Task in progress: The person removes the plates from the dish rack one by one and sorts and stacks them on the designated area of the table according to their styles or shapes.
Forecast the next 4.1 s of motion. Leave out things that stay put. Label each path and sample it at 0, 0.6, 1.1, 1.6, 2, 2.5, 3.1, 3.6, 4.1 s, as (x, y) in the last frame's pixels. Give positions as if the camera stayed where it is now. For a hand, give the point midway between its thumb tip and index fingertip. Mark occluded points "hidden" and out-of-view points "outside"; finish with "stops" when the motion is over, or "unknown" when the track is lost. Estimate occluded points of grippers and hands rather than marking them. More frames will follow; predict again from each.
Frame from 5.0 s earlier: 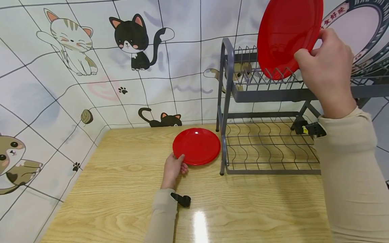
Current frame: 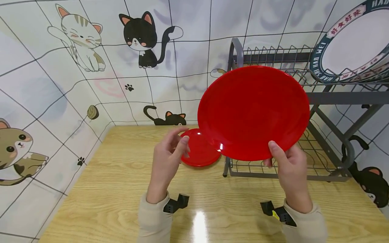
red plate: (253, 113) (232, 128) (225, 135) (221, 142) (219, 150) (218, 157) (214, 155) (210, 154) (201, 144)
left hand: (191, 134) (193, 140) (193, 142) (194, 147) (192, 153) (192, 149) (188, 142) (184, 142) (173, 137)
right hand: (273, 145) (260, 150) (255, 150) (252, 152) (253, 149) (251, 148) (247, 148) (249, 147) (266, 139)

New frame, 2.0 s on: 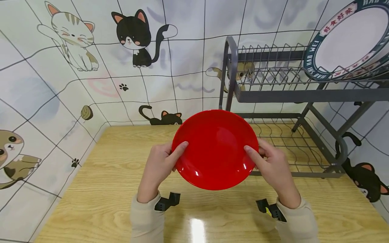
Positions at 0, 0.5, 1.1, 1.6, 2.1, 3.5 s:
red plate: (215, 149) (214, 156) (210, 154) (206, 153) (196, 143) (190, 134)
left hand: (187, 152) (188, 149) (184, 142) (180, 142) (169, 137) (173, 140)
right hand: (249, 147) (247, 147) (243, 146) (245, 146) (261, 138) (360, 94)

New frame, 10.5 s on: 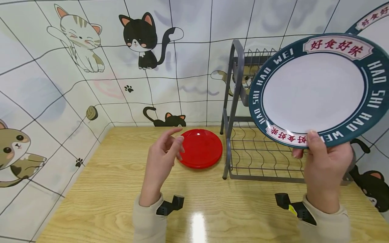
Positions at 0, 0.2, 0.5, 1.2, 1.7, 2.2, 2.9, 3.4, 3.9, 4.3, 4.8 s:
white plate with teal lettered rim: (316, 91) (303, 97) (285, 106) (251, 118) (232, 129) (223, 136) (215, 144) (215, 144) (213, 141) (208, 139) (200, 137)
left hand: (185, 134) (186, 135) (191, 140) (193, 141) (194, 141) (193, 146) (191, 146) (191, 146) (188, 143) (183, 141) (176, 140)

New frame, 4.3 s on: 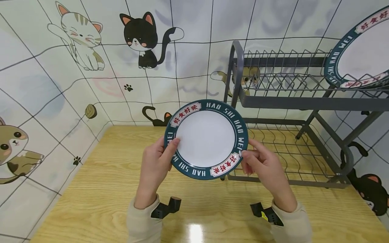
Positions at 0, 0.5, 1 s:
white plate with teal lettered rim: (206, 139) (198, 137) (191, 136)
left hand: (181, 141) (175, 139) (170, 139)
right hand: (245, 147) (248, 145) (269, 139)

